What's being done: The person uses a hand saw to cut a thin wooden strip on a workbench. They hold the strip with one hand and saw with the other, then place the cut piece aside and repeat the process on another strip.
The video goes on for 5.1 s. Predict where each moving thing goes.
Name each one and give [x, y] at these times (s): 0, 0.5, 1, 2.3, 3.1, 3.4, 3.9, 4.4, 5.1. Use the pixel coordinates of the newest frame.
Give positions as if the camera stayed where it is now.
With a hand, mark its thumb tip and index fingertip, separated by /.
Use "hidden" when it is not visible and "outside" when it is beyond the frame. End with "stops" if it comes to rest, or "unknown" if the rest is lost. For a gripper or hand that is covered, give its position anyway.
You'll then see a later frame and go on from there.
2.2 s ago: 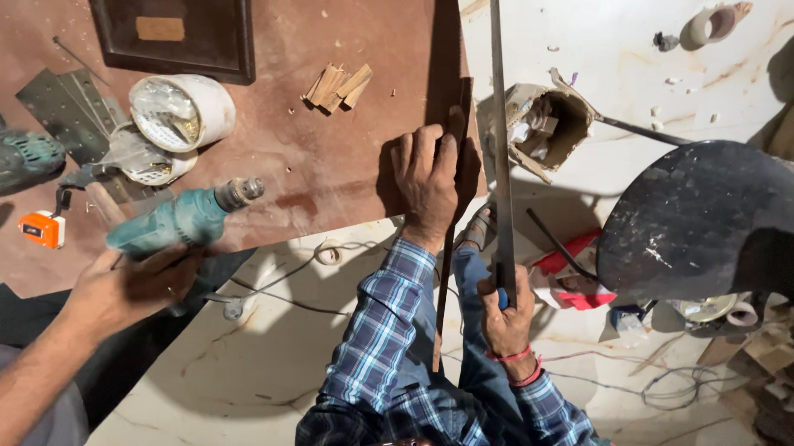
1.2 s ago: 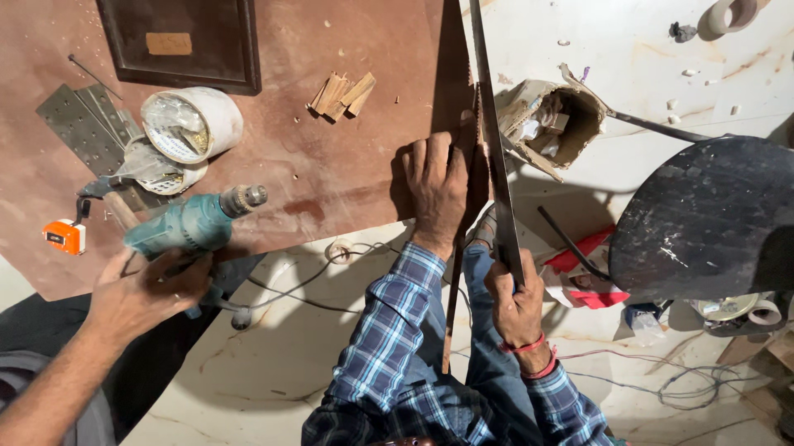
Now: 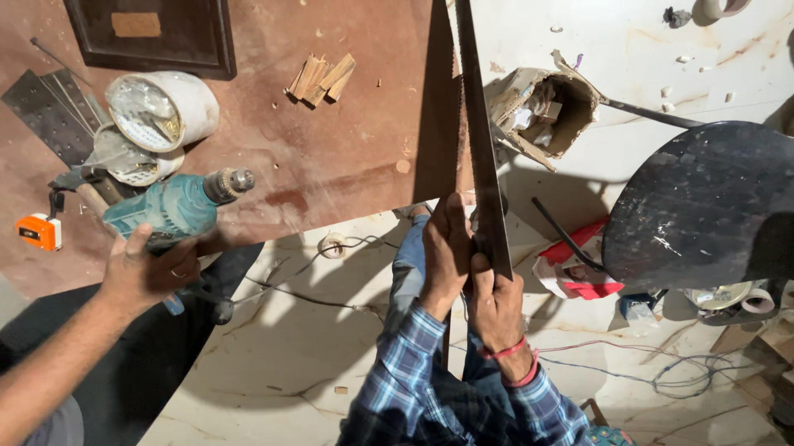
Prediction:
hand saw with blue handle: [481, 149] [482, 138] [478, 148] [496, 133] [477, 126] [475, 163] [482, 170] [473, 170] [463, 129]
left hand: [455, 197]/[469, 215] [459, 198]/[474, 200] [457, 191]/[470, 216] [466, 201]/[473, 191] [453, 195]/[467, 215] [454, 189]/[465, 219] [454, 192]/[465, 222] [453, 193]/[465, 219] [455, 192]/[468, 214]
right hand: [477, 255]/[468, 267] [489, 243]/[482, 228] [493, 262]/[486, 248] [494, 232]/[482, 233] [482, 221]/[477, 212] [490, 286]/[485, 266] [496, 291]/[486, 287] [494, 293]/[488, 277] [481, 245]/[477, 234]

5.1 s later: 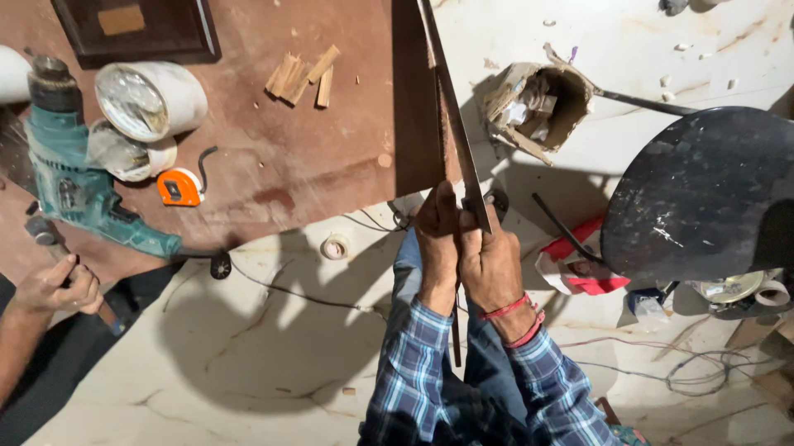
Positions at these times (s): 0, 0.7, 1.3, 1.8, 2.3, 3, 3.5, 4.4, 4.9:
hand saw with blue handle: [454, 124] [477, 187] [450, 126] [449, 115] [444, 113] [467, 192] [458, 173] [479, 192] [465, 201]
left hand: [447, 188]/[462, 209] [447, 192]/[460, 211] [441, 190]/[462, 194] [441, 189]/[457, 195] [436, 188]/[452, 202] [436, 192]/[455, 187] [435, 182]/[458, 193] [436, 186]/[460, 200] [434, 180]/[445, 207]
right hand: [476, 240]/[472, 229] [490, 310]/[480, 301] [472, 234]/[469, 230] [470, 224]/[469, 220] [464, 210]/[462, 213] [484, 305]/[478, 287] [490, 321]/[482, 304] [498, 323]/[483, 331] [493, 343]/[489, 341]

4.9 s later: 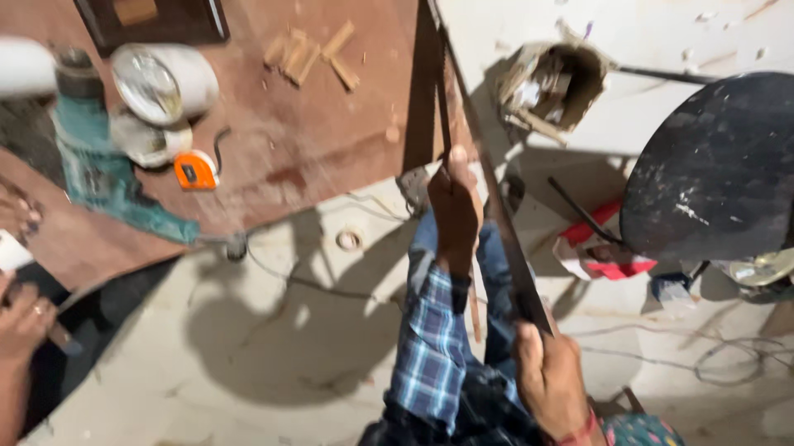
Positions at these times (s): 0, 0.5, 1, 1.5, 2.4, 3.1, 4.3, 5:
hand saw with blue handle: [490, 173] [494, 161] [483, 172] [472, 148] [439, 65] [471, 156] [460, 131] [458, 151]
long thin wooden strip: [458, 183] [459, 189] [457, 187] [450, 183] [445, 186] [446, 184] [440, 185] [432, 180]
left hand: [456, 153]/[469, 182] [456, 156]/[480, 173] [454, 155]/[475, 176] [442, 159]/[469, 166] [440, 155]/[463, 173] [441, 161]/[461, 172] [436, 158]/[451, 180] [428, 163]/[451, 171]
right hand: [524, 318]/[518, 317] [526, 301]/[514, 296] [500, 286]/[493, 279] [505, 289]/[498, 286] [470, 160]/[472, 159] [491, 277]/[487, 267] [483, 233]/[481, 227] [488, 279]/[482, 273]

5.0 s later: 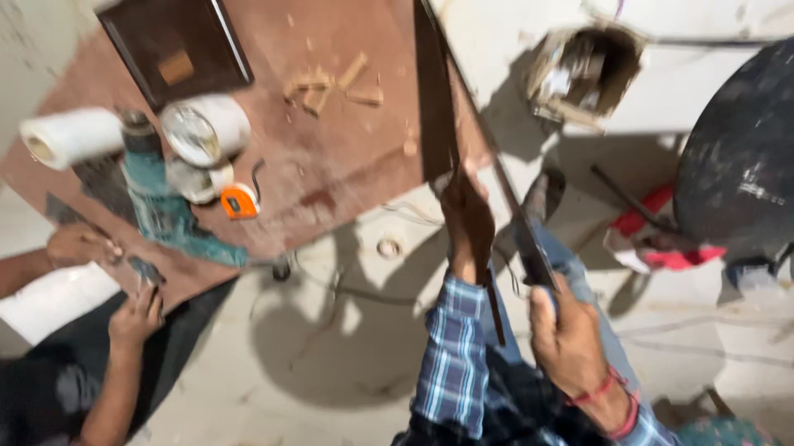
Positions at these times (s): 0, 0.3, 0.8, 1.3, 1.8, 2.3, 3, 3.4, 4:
hand saw with blue handle: [493, 155] [482, 132] [484, 133] [495, 154] [500, 178] [504, 180] [444, 85] [482, 157] [481, 189]
long thin wooden strip: [469, 186] [474, 191] [476, 194] [476, 196] [470, 193] [464, 197] [463, 213] [463, 205] [450, 197]
left hand: [462, 170]/[488, 175] [463, 169]/[489, 166] [464, 160]/[479, 188] [467, 170]/[490, 165] [461, 175]/[482, 166] [443, 180]/[461, 178] [451, 170]/[469, 166] [448, 178]/[468, 176] [182, 254]/[199, 248]
right hand: [535, 285]/[529, 278] [512, 226]/[511, 219] [507, 220]/[508, 218] [532, 289]/[526, 277] [542, 318]/[536, 309] [543, 320]/[533, 316] [478, 181]/[489, 184] [508, 259]/[513, 263] [529, 330]/[526, 305]

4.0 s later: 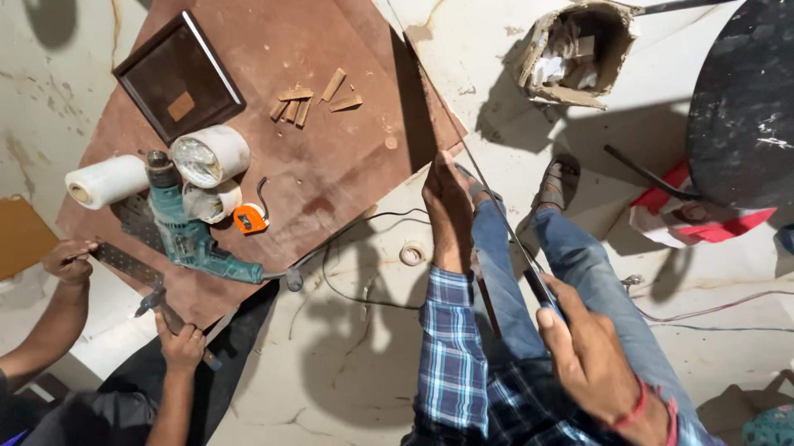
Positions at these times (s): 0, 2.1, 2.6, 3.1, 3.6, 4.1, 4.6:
hand saw with blue handle: [474, 167] [407, 82] [409, 97] [429, 100] [441, 144] [443, 146] [434, 154]
long thin wooden strip: [453, 186] [438, 181] [432, 191] [443, 184] [436, 187] stops
left hand: [204, 266]/[220, 260] [152, 272]/[164, 269] [194, 271]/[203, 270] [197, 254]/[211, 253] [207, 267]/[217, 266] [194, 263]/[206, 263] [178, 233]/[197, 232]
right hand: [542, 302]/[536, 278] [450, 174]/[461, 168] [450, 189]/[460, 172] [471, 187]/[478, 187] [494, 232]/[495, 220] [497, 248]/[501, 229] [506, 269]/[505, 245]

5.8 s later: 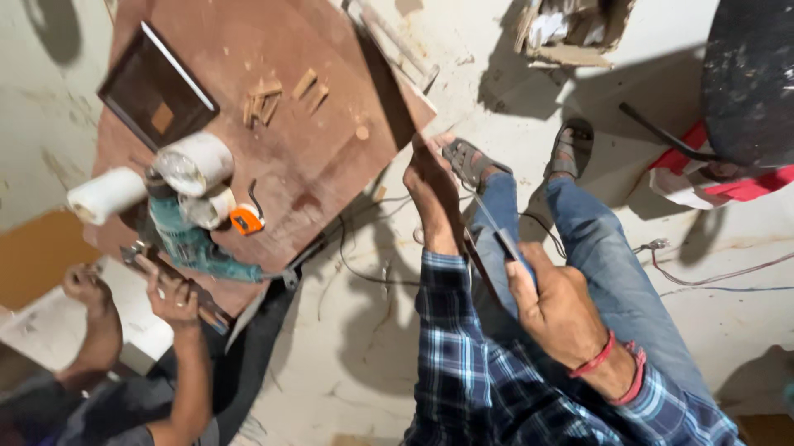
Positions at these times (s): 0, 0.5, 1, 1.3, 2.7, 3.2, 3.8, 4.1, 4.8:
hand saw with blue handle: [440, 155] [436, 154] [431, 147] [368, 46] [445, 141] [437, 146] [440, 132] [395, 72] [448, 128]
long thin wooden strip: [440, 176] [438, 172] [435, 169] [433, 164] [440, 169] [438, 170] [439, 156] stops
left hand: [393, 153]/[419, 151] [397, 142]/[431, 138] [397, 136]/[432, 134] [407, 132]/[443, 130] [240, 246]/[234, 222] [237, 264]/[233, 242] [214, 184]/[200, 167] [204, 196]/[187, 185] [215, 231]/[202, 219]
right hand: [510, 266]/[506, 252] [502, 257]/[502, 244] [507, 248]/[501, 234] [432, 140]/[440, 131] [522, 258]/[517, 252] [514, 254]/[513, 250] [521, 246]/[516, 239] [459, 168]/[466, 163] [522, 235]/[513, 226]

